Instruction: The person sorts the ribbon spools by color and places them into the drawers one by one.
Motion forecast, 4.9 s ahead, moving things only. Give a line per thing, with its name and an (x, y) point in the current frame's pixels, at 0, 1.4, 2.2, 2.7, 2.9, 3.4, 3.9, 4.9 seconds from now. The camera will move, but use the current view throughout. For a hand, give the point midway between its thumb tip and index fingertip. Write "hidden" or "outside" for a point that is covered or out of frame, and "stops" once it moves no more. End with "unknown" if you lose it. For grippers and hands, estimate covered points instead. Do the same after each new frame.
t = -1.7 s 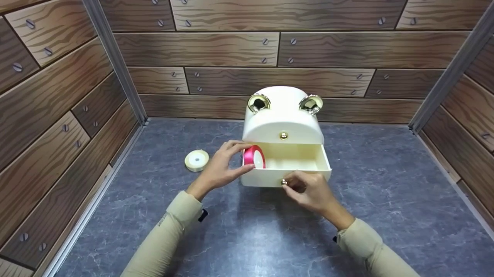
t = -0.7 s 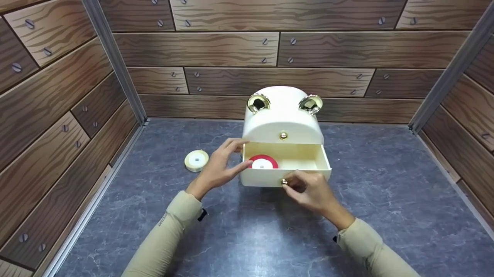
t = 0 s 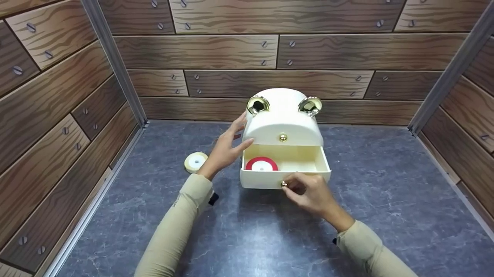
red ribbon spool: (262, 165) (262, 165) (261, 159) (261, 155) (261, 152) (261, 148) (261, 146) hidden
cream rectangular drawer with gold knob: (285, 170) (284, 167) (283, 164) (283, 162) (282, 160) (282, 157) stops
right hand: (290, 189) (290, 185) (289, 181) (288, 177) (288, 174) (286, 169) (286, 165) (286, 162)

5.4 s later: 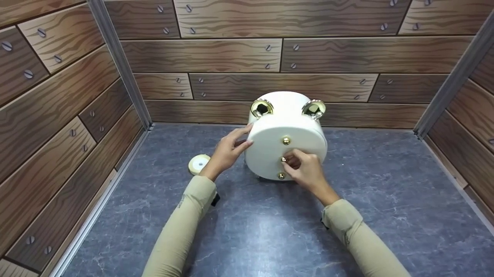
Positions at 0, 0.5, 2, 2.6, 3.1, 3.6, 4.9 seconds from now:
right hand: (290, 165) (290, 165) (286, 180) stops

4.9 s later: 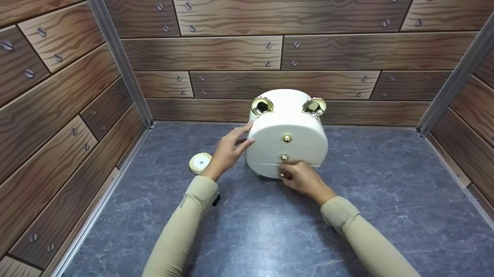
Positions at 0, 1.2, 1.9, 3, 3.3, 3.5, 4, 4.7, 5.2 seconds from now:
cream rounded drawer with gold knob: (283, 172) (284, 176) (285, 180) (284, 181) stops
right hand: (287, 179) (290, 188) (290, 194) (287, 197) (286, 197) (286, 196) (288, 197) (288, 202) (287, 202)

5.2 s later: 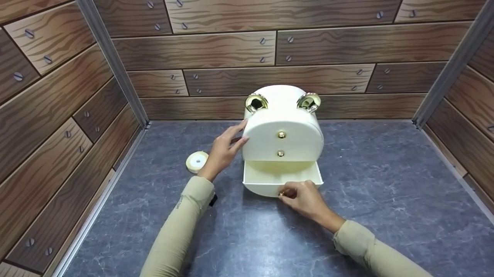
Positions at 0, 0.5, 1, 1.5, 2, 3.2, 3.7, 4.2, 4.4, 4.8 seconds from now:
pale yellow ribbon spool: (198, 162) (198, 162) (198, 162) (198, 162) (199, 162) (201, 166) (205, 159) (211, 158) (217, 159) (226, 166)
left hand: (255, 133) (250, 135) (222, 146) (212, 159) (209, 163) (210, 169) (214, 163) (221, 162) (228, 164) (238, 170)

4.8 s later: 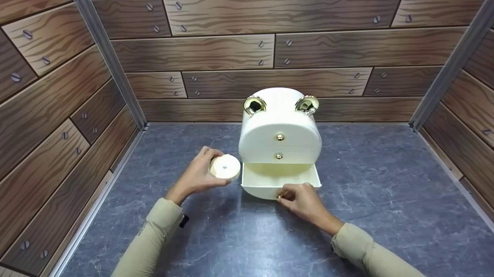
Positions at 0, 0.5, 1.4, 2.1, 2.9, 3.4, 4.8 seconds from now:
pale yellow ribbon spool: (225, 168) (234, 172) (244, 176) (248, 175) (276, 182) stops
left hand: (236, 172) (244, 177) (255, 179) (259, 178) (260, 178) (250, 160) (257, 133)

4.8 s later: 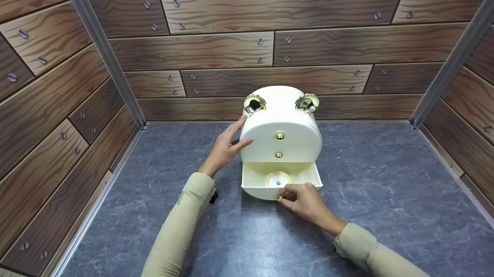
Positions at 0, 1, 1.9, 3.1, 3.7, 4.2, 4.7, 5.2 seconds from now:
pale yellow ribbon spool: (278, 181) (278, 173) (277, 167) hidden hidden hidden hidden hidden
cream rounded drawer with gold knob: (281, 183) (281, 177) (280, 173) (279, 171) stops
right hand: (285, 202) (284, 191) (282, 184) (282, 179) (281, 177) stops

